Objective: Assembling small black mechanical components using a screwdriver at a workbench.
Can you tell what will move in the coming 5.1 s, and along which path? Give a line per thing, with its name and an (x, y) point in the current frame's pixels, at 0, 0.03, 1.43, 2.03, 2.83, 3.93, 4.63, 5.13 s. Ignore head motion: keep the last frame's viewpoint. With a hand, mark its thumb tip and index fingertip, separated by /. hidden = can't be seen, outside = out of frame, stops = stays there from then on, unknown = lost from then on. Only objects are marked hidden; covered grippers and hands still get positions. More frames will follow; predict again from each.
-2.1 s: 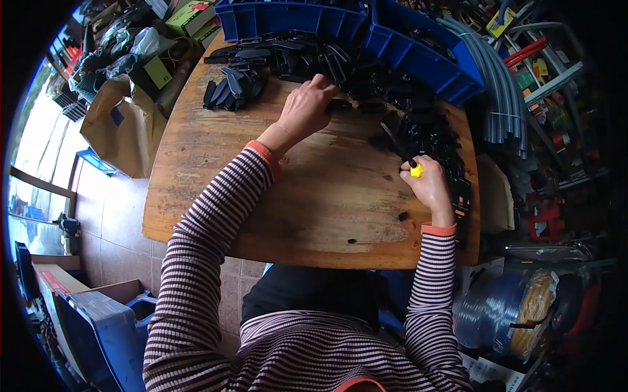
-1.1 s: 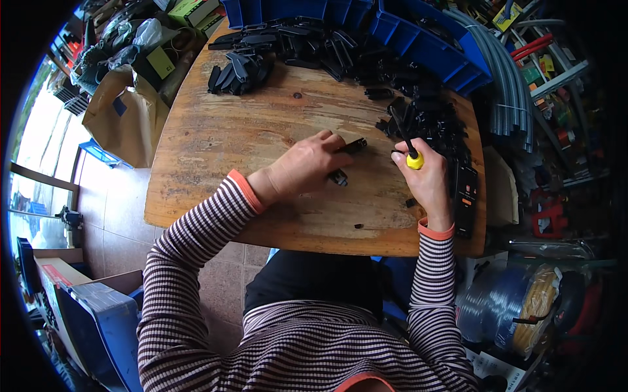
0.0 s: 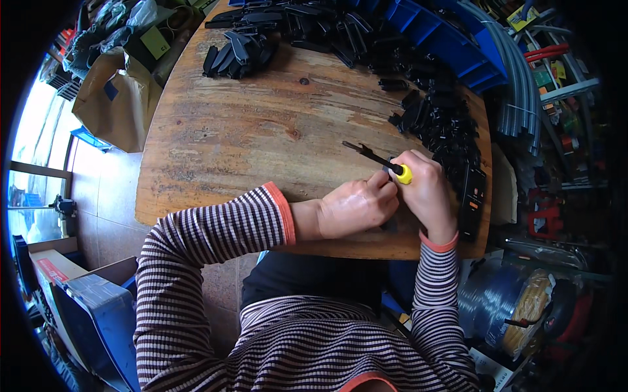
yellow and black screwdriver: (401, 172) (403, 174) (421, 160) (452, 172) (395, 177) (402, 156) (463, 154) (438, 152)
black plastic latch housing: hidden hidden (364, 97) (374, 92) (376, 177) (370, 128) hidden hidden
black plastic latch housing: (394, 85) (394, 85) (394, 85) (371, 95) (364, 222) (378, 152) hidden hidden
black plastic latch housing: hidden hidden hidden hidden hidden hidden (395, 94) (373, 161)
left hand: (372, 212)/(383, 201) (372, 212)/(382, 201) (354, 95)/(361, 86) (361, 97)/(363, 85) (355, 215)/(373, 202) (390, 157)/(407, 135) (384, 97)/(398, 87) (364, 172)/(366, 151)
right hand: (396, 170)/(399, 161) (396, 171)/(399, 162) (406, 155)/(414, 151) (430, 160)/(435, 156) (384, 170)/(392, 168) (395, 155)/(403, 147) (447, 135)/(452, 139) (418, 138)/(424, 139)

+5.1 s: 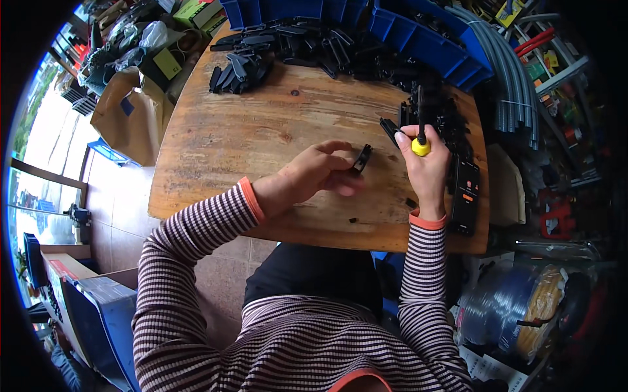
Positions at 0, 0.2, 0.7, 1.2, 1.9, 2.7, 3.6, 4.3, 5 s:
yellow and black screwdriver: (421, 145) (416, 148) (382, 156) (387, 118) (413, 207) (378, 153) (425, 143) (433, 136) (424, 141)
black plastic latch housing: hidden hidden hidden hidden (387, 129) (364, 155) hidden hidden hidden
black plastic latch housing: hidden hidden hidden hidden hidden hidden hidden (394, 97) (359, 147)
left hand: (351, 168)/(355, 151) (332, 172)/(344, 152) (348, 187)/(363, 179) (347, 197)/(358, 188) (379, 135)/(389, 120) (349, 192)/(367, 176) (379, 139)/(388, 115) (389, 105)/(391, 94) (341, 168)/(352, 152)
right hand: (400, 133)/(406, 134) (394, 138)/(400, 138) (372, 153)/(378, 150) (379, 111)/(383, 110) (408, 203)/(414, 195) (371, 151)/(376, 145) (414, 140)/(423, 140) (415, 133)/(422, 132) (407, 133)/(413, 132)

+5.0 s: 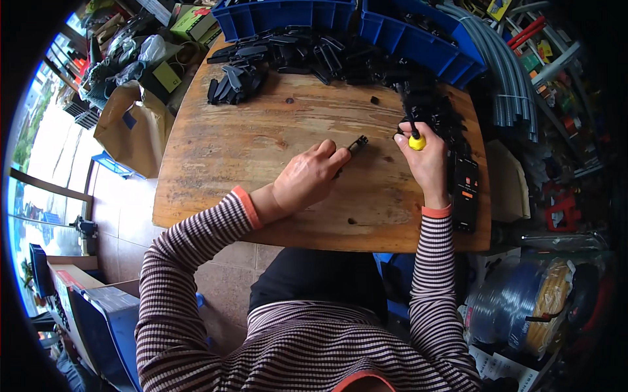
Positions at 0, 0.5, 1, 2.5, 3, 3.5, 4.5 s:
yellow and black screwdriver: (416, 140) (376, 140) (410, 102) (415, 151) (407, 147) (381, 145) (378, 172)
heap of black plastic housings: (278, 59) (278, 59) (278, 59) (302, 71) (301, 85) (306, 81) (306, 81)
left hand: (335, 172)/(345, 156) (343, 179)/(358, 170) (346, 185)/(354, 175) (299, 69)/(302, 51) (273, 62)/(267, 48) (323, 132)/(338, 119) (347, 204)/(364, 192)
right hand: (398, 133)/(405, 132) (363, 138)/(370, 136) (363, 100)/(369, 100) (405, 153)/(408, 145) (401, 149)/(402, 142) (376, 146)/(381, 141) (374, 169)/(374, 161)

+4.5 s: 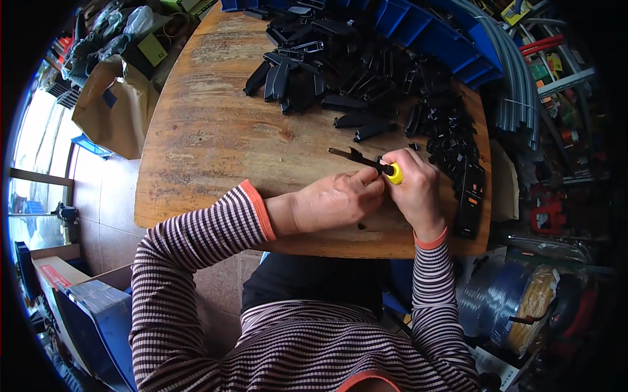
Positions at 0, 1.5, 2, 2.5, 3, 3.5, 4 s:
yellow and black screwdriver: (392, 172) (423, 146) (412, 156) (414, 151) (402, 159) (384, 169) (387, 172)
black plastic latch housing: (374, 129) (379, 142) (388, 166) (372, 167) (378, 159) (372, 158) (372, 159)
left hand: (356, 203)/(374, 192) (362, 146)/(375, 132) (367, 193)/(380, 179) (351, 185)/(357, 168) (358, 192)/(374, 182) (356, 207)/(366, 195) (358, 211)/(365, 198)
right hand: (387, 168)/(391, 161) (413, 150)/(416, 139) (394, 158)/(404, 151) (396, 149)/(406, 144) (384, 156)/(394, 152) (387, 166)/(385, 157) (386, 166)/(384, 157)

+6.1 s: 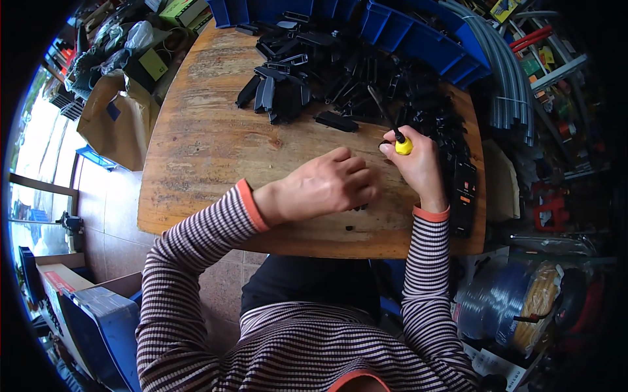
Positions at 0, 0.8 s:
yellow and black screwdriver: (402, 144) (374, 182)
black plastic latch housing: (360, 204) (366, 172)
left hand: (350, 200)/(372, 193) (354, 216)/(363, 206)
right hand: (382, 149)/(389, 139) (380, 174)/(377, 169)

